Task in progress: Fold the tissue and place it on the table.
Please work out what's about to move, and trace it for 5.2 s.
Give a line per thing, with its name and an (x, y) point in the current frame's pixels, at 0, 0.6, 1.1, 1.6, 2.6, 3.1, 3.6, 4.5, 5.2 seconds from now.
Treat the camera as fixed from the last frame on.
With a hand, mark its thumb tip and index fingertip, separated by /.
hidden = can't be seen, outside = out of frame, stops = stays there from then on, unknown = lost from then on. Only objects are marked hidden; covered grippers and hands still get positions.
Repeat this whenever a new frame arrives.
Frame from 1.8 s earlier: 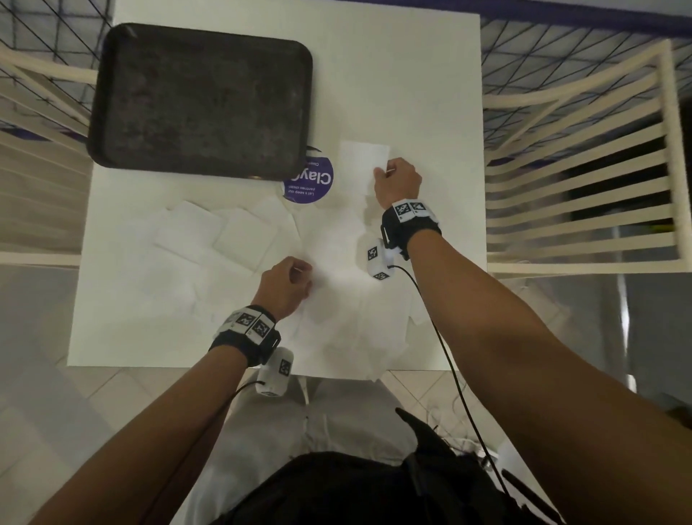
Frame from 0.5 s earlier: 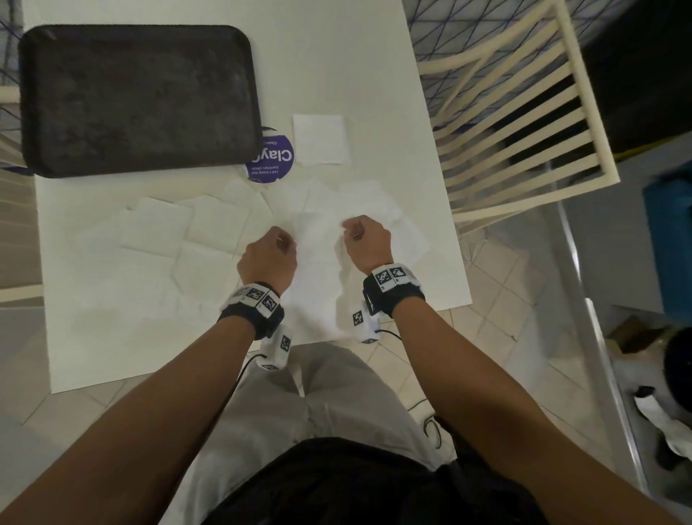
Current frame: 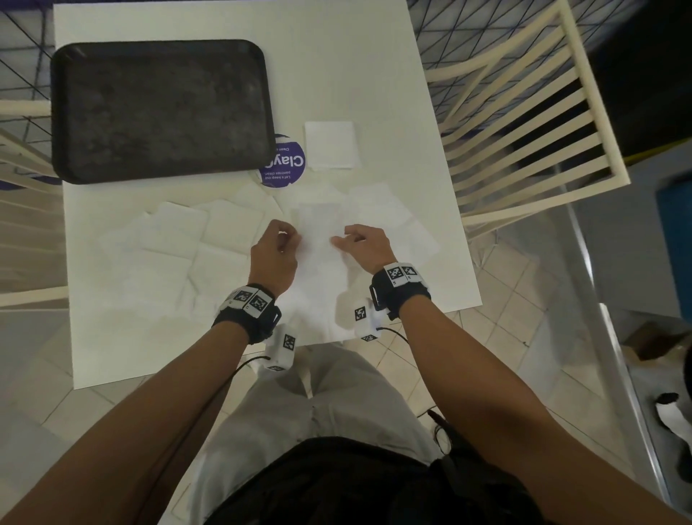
white paper tissue: (320, 247) (305, 230) (305, 252) (304, 257) (297, 236) (316, 187) (330, 138) stops
left hand: (294, 237)/(294, 238) (283, 232)/(287, 228) (265, 247)/(286, 233) (285, 232)/(287, 230) (281, 224)/(272, 243) (279, 214)/(285, 220) (281, 221)/(289, 227) (315, 252)/(309, 254) (312, 255)/(307, 254)
right hand: (332, 240)/(341, 235) (322, 230)/(330, 227) (341, 237)/(315, 227) (295, 231)/(299, 230) (313, 210)/(319, 210) (337, 192)/(340, 191) (352, 141)/(352, 138) (357, 212)/(343, 207) (352, 262)/(346, 255)

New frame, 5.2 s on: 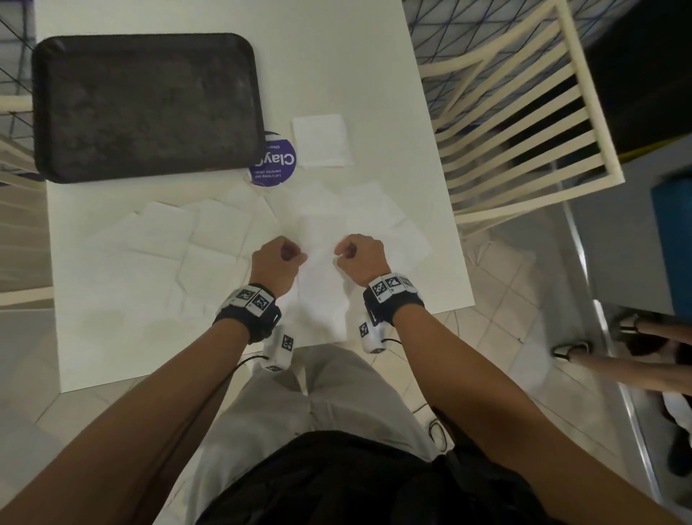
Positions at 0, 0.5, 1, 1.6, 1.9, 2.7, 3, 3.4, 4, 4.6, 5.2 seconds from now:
white paper tissue: (321, 261) (300, 258) (295, 252) (300, 269) (297, 266) (293, 263) (292, 257) (289, 239) (321, 136) stops
left hand: (303, 255)/(298, 255) (277, 251)/(283, 252) (274, 253)/(277, 249) (261, 262)/(281, 251) (279, 249)/(278, 244) (271, 241)/(272, 238) (271, 239)/(267, 248) (264, 223)/(262, 226) (264, 232)/(272, 235) (280, 234)/(281, 235) (300, 238)/(296, 242)
right hand: (344, 262)/(338, 255) (325, 252)/(323, 251) (321, 248)/(320, 242) (335, 249)/(313, 248) (319, 242)/(308, 237) (315, 237)/(317, 239) (311, 229)/(312, 232) (311, 235)/(318, 234) (343, 133)/(346, 130) (345, 139)/(348, 133) (335, 237)/(327, 233)

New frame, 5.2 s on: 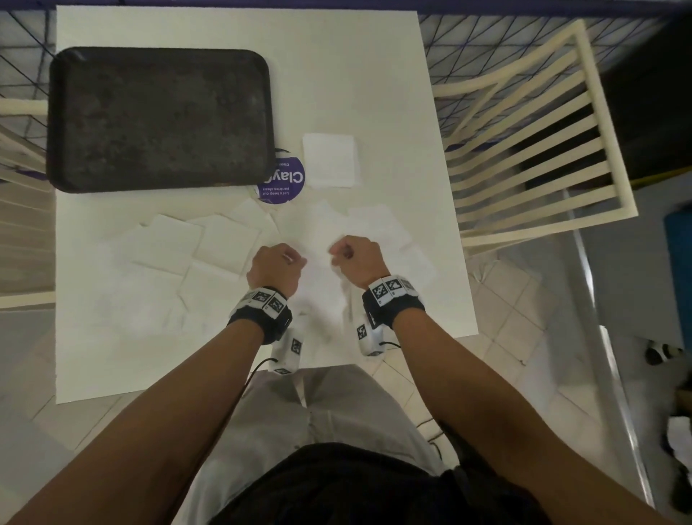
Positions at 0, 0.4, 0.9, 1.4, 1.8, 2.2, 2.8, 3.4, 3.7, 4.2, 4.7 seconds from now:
white paper tissue: (321, 260) (320, 257) (302, 254) (294, 257) (294, 253) (292, 273) (289, 278) (289, 268) (287, 257) (306, 202) (330, 155)
left hand: (304, 258)/(300, 262) (306, 253)/(301, 255) (275, 242)/(272, 242) (271, 248)/(254, 232) (268, 251)/(265, 247) (252, 265)/(272, 254) (273, 257)/(274, 252) (268, 249)/(264, 247) (271, 253)/(259, 271) (274, 240)/(278, 246) (277, 253)/(283, 257)
right hand: (339, 258)/(331, 254) (348, 255)/(336, 251) (318, 245)/(326, 220) (311, 242)/(321, 231) (315, 245)/(316, 241) (324, 252)/(304, 249) (282, 253)/(284, 251) (308, 235)/(304, 233) (307, 233)/(311, 228) (332, 206)/(332, 209) (353, 159)/(353, 163)

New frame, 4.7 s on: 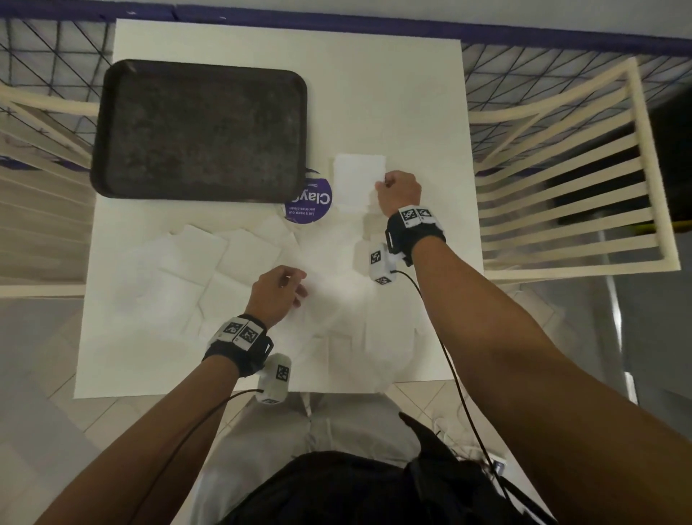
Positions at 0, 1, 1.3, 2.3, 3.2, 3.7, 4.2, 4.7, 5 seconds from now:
white paper tissue: hidden (327, 281) (323, 279) (295, 272) (293, 298) (285, 294) (286, 280) (353, 182) (359, 180)
left hand: (297, 275)/(303, 278) (308, 274)/(305, 276) (307, 275)/(304, 271) (269, 271)/(271, 264) (277, 274)/(279, 272) (259, 264)/(261, 267) (252, 254)/(255, 252) (294, 278)/(301, 281) (303, 277)/(307, 282)
right hand: (382, 186)/(382, 190) (345, 274)/(348, 276) (346, 271)/(346, 271) (318, 269)/(322, 263) (289, 273)/(293, 268) (305, 265)/(307, 267) (306, 275)/(309, 278) (378, 182)/(380, 181) (381, 177)/(383, 177)

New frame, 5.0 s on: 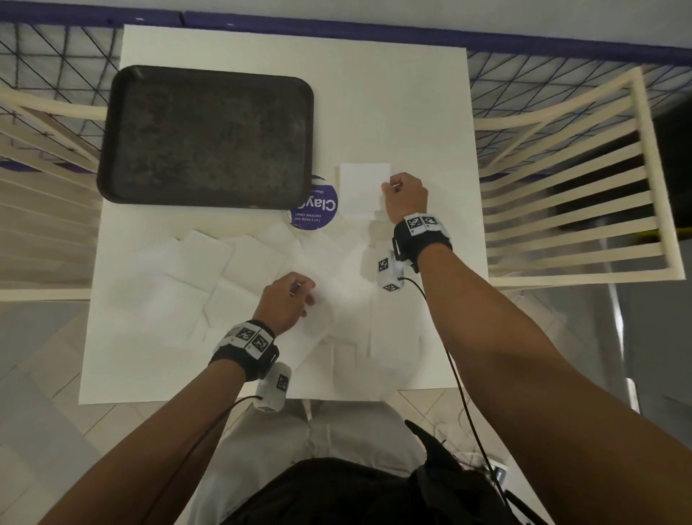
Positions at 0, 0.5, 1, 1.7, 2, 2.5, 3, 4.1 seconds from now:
white paper tissue: hidden hidden (296, 290) (305, 283) (312, 273) (311, 302) (308, 307) (293, 307)
left hand: (309, 284)/(312, 288) (290, 278)/(296, 277) (268, 304)/(269, 289) (287, 283)/(280, 277) (293, 283)/(289, 278) (281, 288)/(288, 283) (276, 280)/(280, 279) (267, 281)/(269, 283)
right hand: (387, 185)/(389, 184) (384, 217)/(377, 210) (311, 289)/(319, 284) (326, 280)/(327, 273) (336, 274)/(339, 269) (344, 284)/(335, 279) (332, 280)/(325, 272) (319, 275)/(317, 278)

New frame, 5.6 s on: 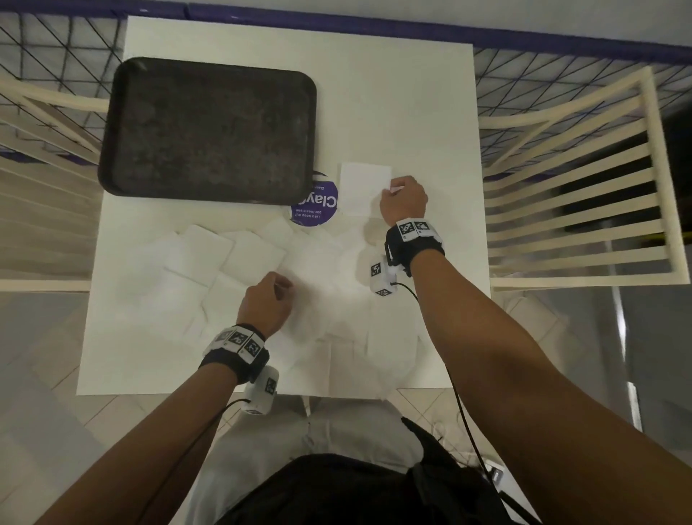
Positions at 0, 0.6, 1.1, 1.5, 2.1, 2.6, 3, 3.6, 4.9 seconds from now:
white paper tissue: hidden (312, 272) (298, 276) (290, 272) (289, 270) (296, 291) (290, 294) (285, 294) (358, 185)
left hand: (292, 291)/(290, 288) (285, 274)/(276, 271) (280, 268)/(274, 268) (266, 263)/(268, 260) (257, 276)/(263, 269) (265, 269)/(265, 257) (272, 273)/(273, 271) (254, 268)/(254, 269) (276, 276)/(282, 280)
right hand: (389, 192)/(392, 186) (361, 257)/(360, 252) (321, 275)/(331, 291) (310, 270)/(318, 276) (323, 276)/(312, 271) (319, 273)/(313, 260) (282, 270)/(284, 268) (311, 261)/(307, 256) (382, 186)/(386, 185)

